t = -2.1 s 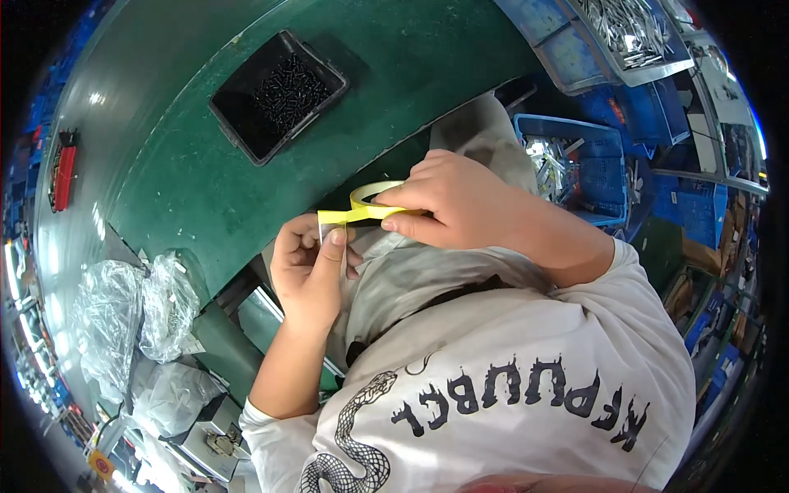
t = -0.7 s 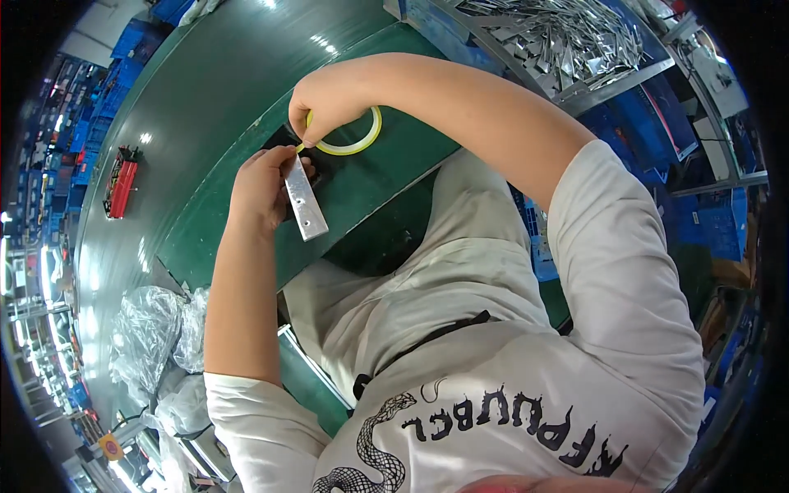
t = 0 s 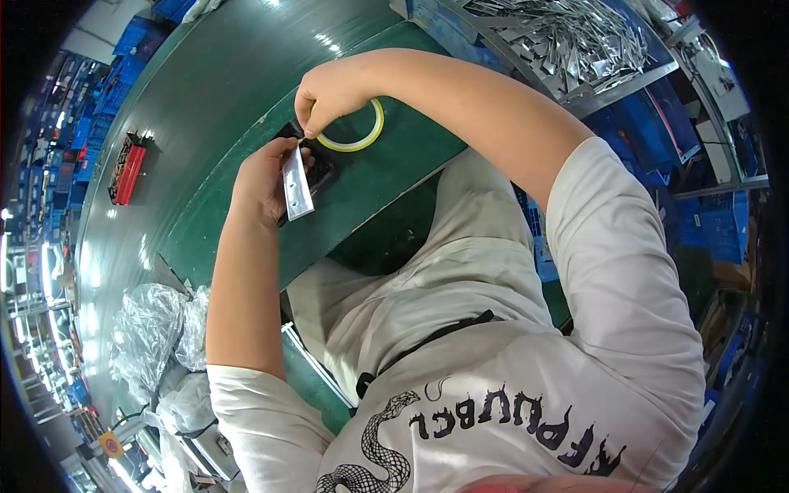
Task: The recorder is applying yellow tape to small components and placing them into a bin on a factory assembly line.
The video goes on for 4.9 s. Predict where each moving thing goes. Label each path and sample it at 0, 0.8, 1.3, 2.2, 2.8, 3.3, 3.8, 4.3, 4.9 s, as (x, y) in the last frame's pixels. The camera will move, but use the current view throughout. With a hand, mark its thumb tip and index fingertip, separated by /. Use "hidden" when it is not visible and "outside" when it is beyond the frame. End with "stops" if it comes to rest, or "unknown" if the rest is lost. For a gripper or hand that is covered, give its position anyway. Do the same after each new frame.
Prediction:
yellow tape roll: (348, 122) (386, 103) (386, 103) (386, 103) (386, 103) (386, 103) (395, 101) (378, 208) (355, 263)
flat metal strip: (296, 182) (305, 295) (423, 274) hidden hidden hidden hidden hidden hidden
flat metal strip: hidden hidden hidden hidden (508, 4) (395, 288) (348, 276) (339, 283) (347, 286)
left hand: (293, 140)/(299, 143) (268, 219)/(278, 224) (406, 277)/(371, 213) (377, 296)/(363, 256) (379, 298)/(366, 260) (380, 311)/(368, 294) (352, 282)/(356, 279) (350, 280)/(354, 283) (355, 285)/(357, 294)
right hand: (313, 138)/(314, 130) (358, 228)/(349, 199) (434, 293)/(431, 274) (512, 37)/(511, 29) (550, 31)/(554, 22) (425, 282)/(418, 269) (429, 115)/(416, 104) (401, 236)/(395, 227) (380, 282)/(375, 271)

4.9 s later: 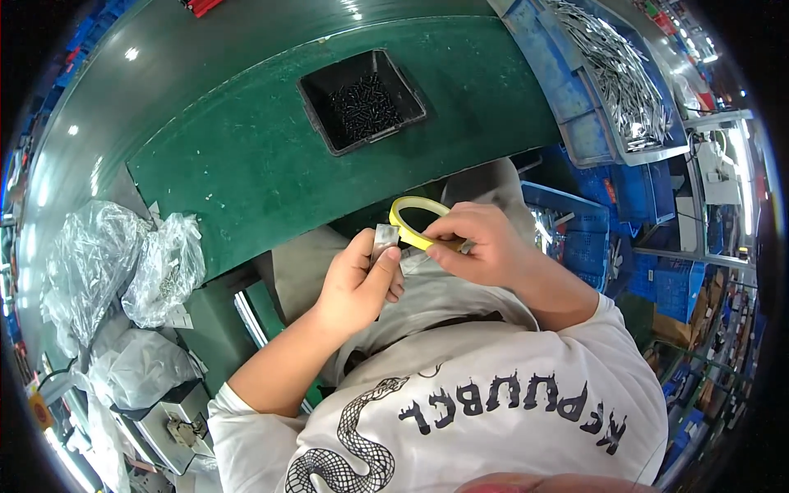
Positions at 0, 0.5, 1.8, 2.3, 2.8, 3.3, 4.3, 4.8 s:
flat metal strip: (383, 249) (386, 253) (379, 290) (366, 252) (377, 267) (368, 251) (372, 257) (373, 258)
left hand: (394, 250)/(392, 261) (399, 253)/(392, 264) (385, 244)/(392, 269) (381, 243)/(379, 228) (378, 242)/(381, 237) (386, 250)/(374, 227) (366, 231)/(383, 237) (366, 233)/(384, 237)
right hand: (433, 252)/(430, 239) (426, 251)/(425, 239) (418, 260)/(412, 238) (423, 256)/(403, 228) (431, 251)/(411, 221) (427, 253)/(408, 223) (430, 244)/(411, 222) (429, 244)/(412, 222)

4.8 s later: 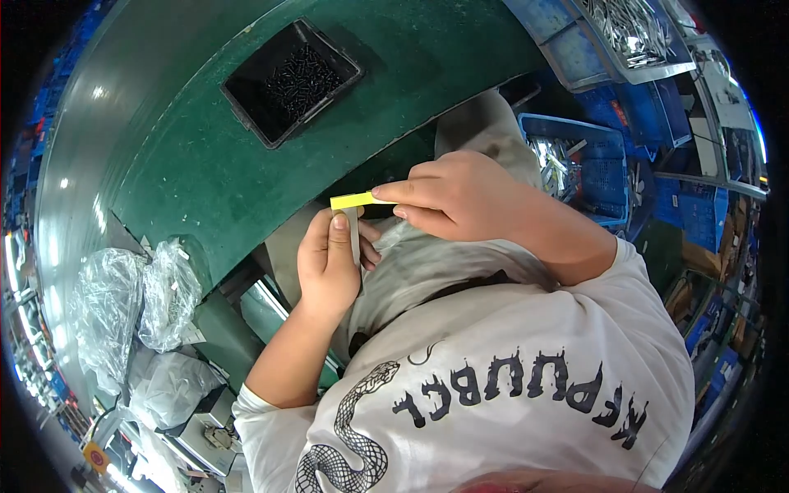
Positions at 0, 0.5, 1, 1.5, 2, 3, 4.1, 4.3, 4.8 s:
yellow tape roll: (385, 196) (393, 192) (394, 205) (416, 115) (366, 45) (353, 41) (364, 7) (385, 38) (380, 38)
flat metal strip: (351, 238) (353, 244) (382, 256) (367, 205) (282, 108) (292, 88) (316, 169) (339, 193) (430, 215)
left hand: (337, 215)/(360, 213) (334, 216)/(359, 213) (363, 205)/(376, 215) (337, 107)/(347, 127) (293, 48)/(299, 60) (292, 41)/(306, 49) (272, 69)/(289, 84) (275, 123)/(297, 132) (431, 197)/(435, 184)
right hand: (405, 213)/(380, 194) (405, 214)/(377, 194) (416, 210)/(401, 197) (372, 103)/(394, 99) (311, 40)/(340, 39) (306, 29)/(329, 28) outside (382, 57)/(389, 39) (411, 246)/(388, 223)

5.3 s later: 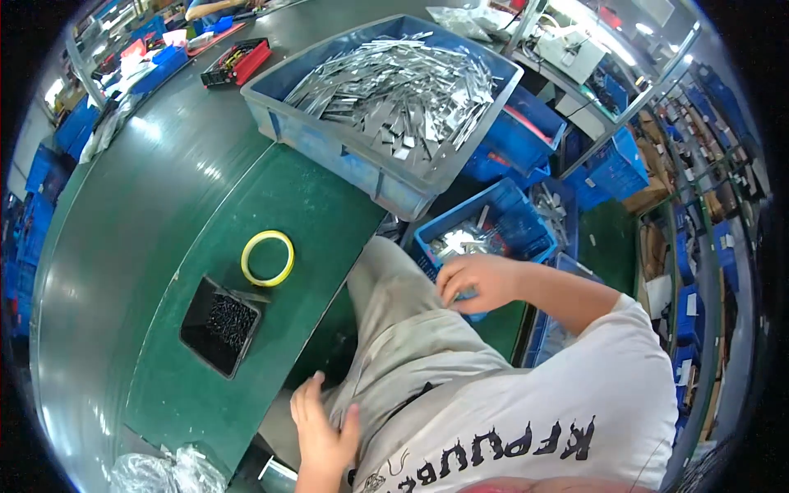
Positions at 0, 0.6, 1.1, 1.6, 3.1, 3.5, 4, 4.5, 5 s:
yellow tape roll: (268, 258) (268, 258) (268, 258) (268, 258) (334, 373) (332, 374) (330, 375) (330, 383) (327, 387)
flat metal strip: hidden hidden hidden (345, 245) (315, 399) (315, 400) (316, 400) (312, 399) (322, 426)
left hand: (355, 407)/(319, 376) (335, 403)/(314, 380) (335, 402)/(319, 380) (345, 409)/(323, 387) (323, 396)/(325, 397) (324, 397)/(325, 396) (326, 398)/(327, 399) (319, 399)/(329, 406) (303, 406)/(326, 425)
right hand: (457, 309)/(448, 305) (388, 121)/(380, 116) (369, 97)/(377, 90) (393, 232)/(372, 207) (353, 382)/(351, 367) (351, 382)/(350, 369) (349, 382)/(348, 369) (354, 395)/(350, 382) (349, 401)/(344, 389)

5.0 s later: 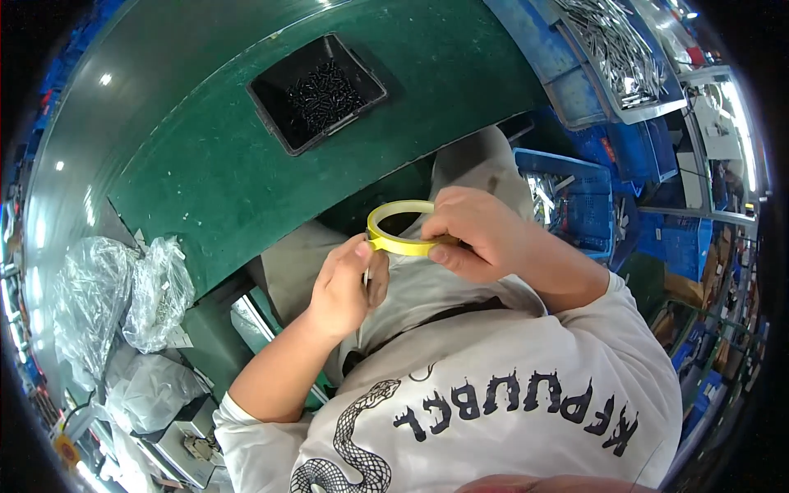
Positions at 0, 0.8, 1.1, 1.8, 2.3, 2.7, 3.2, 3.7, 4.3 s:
yellow tape roll: (404, 228) (396, 225) (394, 227) (395, 223) (402, 209) (401, 209) (398, 209) (387, 210) (392, 206)
flat metal strip: (367, 274) (357, 301) (358, 304) (360, 306) (364, 271) (360, 262) (360, 270) (346, 272) (347, 260)
left hand: (361, 237)/(370, 275) (345, 246)/(359, 286) (346, 249)/(360, 290) (365, 262)/(376, 292) (363, 235)/(385, 242) (348, 226)/(378, 237) (345, 220)/(370, 240) (363, 235)/(351, 225) (341, 225)/(343, 209)
right hand: (428, 257)/(428, 241) (412, 258)/(413, 242) (407, 260)/(412, 249) (402, 259)/(414, 245) (402, 242)/(415, 229) (398, 239)/(411, 224) (396, 242)/(407, 226) (400, 246)/(381, 206) (412, 237)/(383, 211)

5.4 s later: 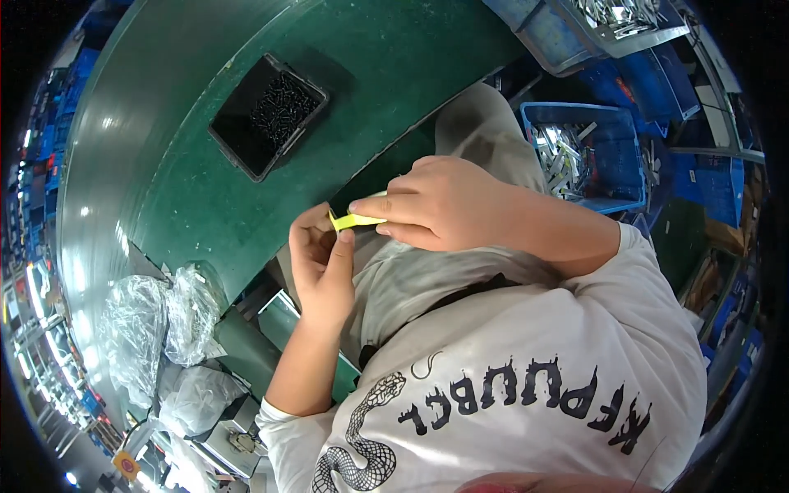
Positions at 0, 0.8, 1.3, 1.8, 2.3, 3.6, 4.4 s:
yellow tape roll: (374, 210) (340, 74) (339, 54) (333, 47) (333, 45) (341, 45) (341, 45)
flat metal strip: (335, 237) (282, 174) (274, 154) (274, 142) (272, 136) (413, 246) hidden
left hand: (346, 233)/(327, 208) (255, 84)/(275, 104) (267, 77)/(279, 95) (269, 77)/(279, 92) (267, 75)/(278, 88) (389, 221)/(406, 183) (374, 249)/(351, 200)
right hand: (390, 229)/(357, 209) (302, 74)/(289, 78) (298, 59)/(290, 68) (296, 54)/(291, 66) (294, 50)/(289, 61) (402, 268)/(379, 244) (618, 101)/(620, 99)

